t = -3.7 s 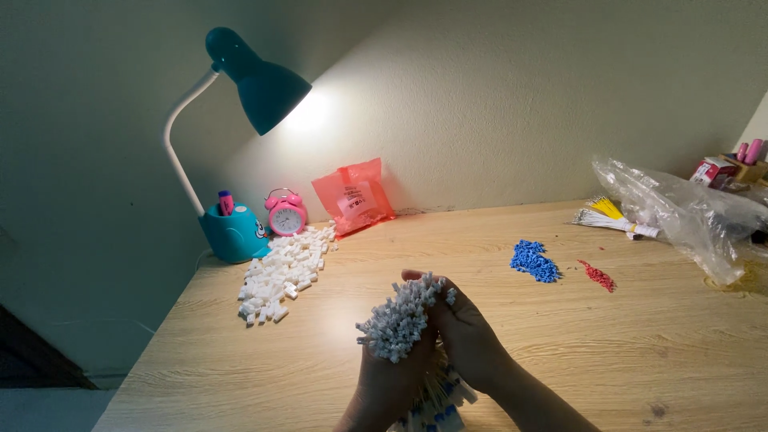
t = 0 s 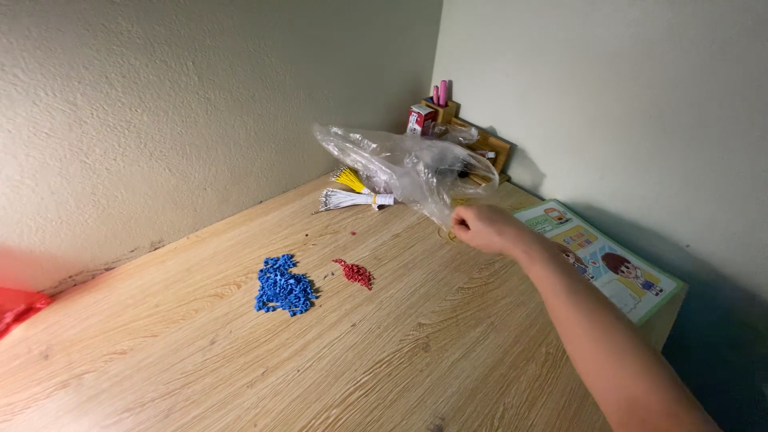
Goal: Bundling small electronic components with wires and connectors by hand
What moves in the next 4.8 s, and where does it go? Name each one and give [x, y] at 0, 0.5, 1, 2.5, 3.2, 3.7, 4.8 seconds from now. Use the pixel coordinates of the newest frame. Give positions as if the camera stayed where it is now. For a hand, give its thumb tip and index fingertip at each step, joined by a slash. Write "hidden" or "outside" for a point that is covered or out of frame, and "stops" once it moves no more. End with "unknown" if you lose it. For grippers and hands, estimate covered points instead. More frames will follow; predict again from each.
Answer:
thin yellow rubber band: [446, 233] [269, 383] outside outside outside outside outside
right hand: [454, 226]/[460, 234] [279, 371]/[284, 384] outside outside outside outside outside

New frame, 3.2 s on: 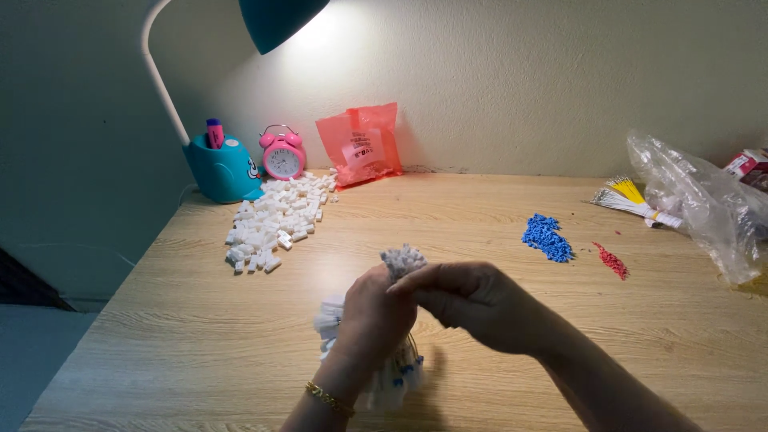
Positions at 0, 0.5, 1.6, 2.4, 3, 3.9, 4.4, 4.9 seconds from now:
bundle of yellow and white wires with connectors: [386, 324] [380, 317] [364, 308] [372, 306] [372, 310] [370, 308] [378, 316] [379, 317]
thin yellow rubber band: [390, 308] [378, 302] [343, 263] [350, 276] [357, 288] [358, 276] [368, 275] [365, 278]
left hand: [405, 294]/[400, 296] [391, 280]/[393, 280] [362, 256]/[367, 265] [380, 275]/[384, 270] [374, 279]/[379, 269] [383, 280]/[382, 270] [386, 277]/[389, 276] [385, 275]/[389, 277]
right hand: [418, 294]/[397, 297] [400, 332]/[390, 325] [368, 258]/[358, 249] [374, 281]/[365, 264] [369, 291]/[365, 277] [379, 279]/[368, 268] [383, 267]/[380, 273] [384, 273]/[377, 279]

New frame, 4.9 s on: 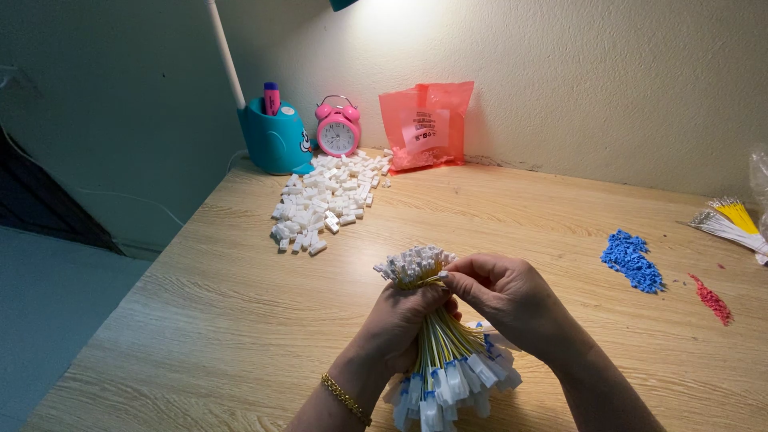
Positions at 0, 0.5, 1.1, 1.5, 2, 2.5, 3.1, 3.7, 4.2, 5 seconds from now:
bundle of yellow and white wires with connectors: [437, 329] [441, 331] [439, 327] [441, 328] [424, 317] [436, 328] [447, 313] [498, 286] [470, 300] [432, 289]
thin yellow rubber band: [425, 282] [432, 286] [446, 269] [421, 286] [447, 281] [441, 297] hidden hidden hidden [470, 303]
left hand: [449, 281]/[451, 284] [461, 289]/[463, 281] [456, 284]/[461, 270] [454, 288]/[453, 295] [437, 278]/[443, 250] [456, 308]/[450, 276] [475, 298]/[412, 212] [481, 316]/[479, 244] [498, 304]/[502, 286] [452, 280]/[451, 253]
right hand: [448, 280]/[439, 285] [453, 289]/[451, 292] [472, 256]/[465, 259] [443, 294]/[441, 300] [470, 276]/[476, 296] [453, 287]/[456, 281] [440, 296]/[425, 252] [483, 238]/[493, 244] [452, 277]/[474, 229] [523, 361]/[513, 349]

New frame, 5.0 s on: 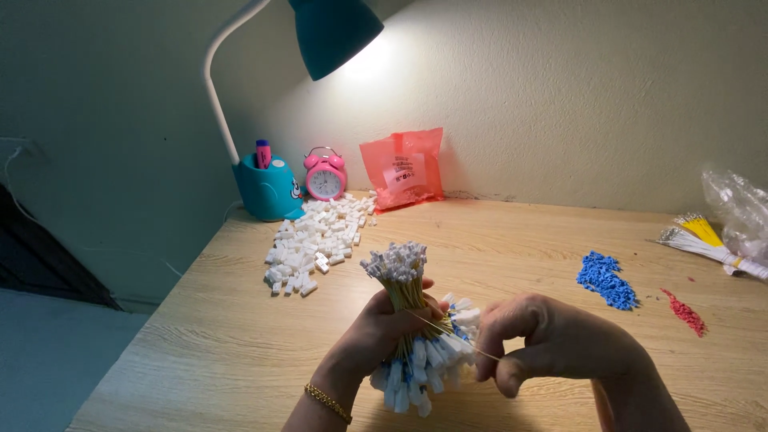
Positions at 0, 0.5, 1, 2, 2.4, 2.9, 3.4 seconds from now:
bundle of yellow and white wires with connectors: [414, 322] [418, 319] [429, 335] [434, 346] [437, 343] [429, 328] [414, 321]
thin yellow rubber band: [446, 332] [425, 308] hidden hidden hidden [464, 304] hidden
left hand: [430, 311]/[430, 286] [436, 309]/[435, 282] [445, 326]/[448, 306] [456, 340]/[459, 332] [453, 341]/[459, 331] [450, 317]/[451, 299] [425, 307]/[434, 289]
right hand: [495, 384]/[484, 373] [452, 310]/[432, 289] [441, 300]/[421, 286] [434, 307]/[427, 295] [437, 298]/[437, 292] [481, 282]/[474, 262] [558, 272]/[500, 274]

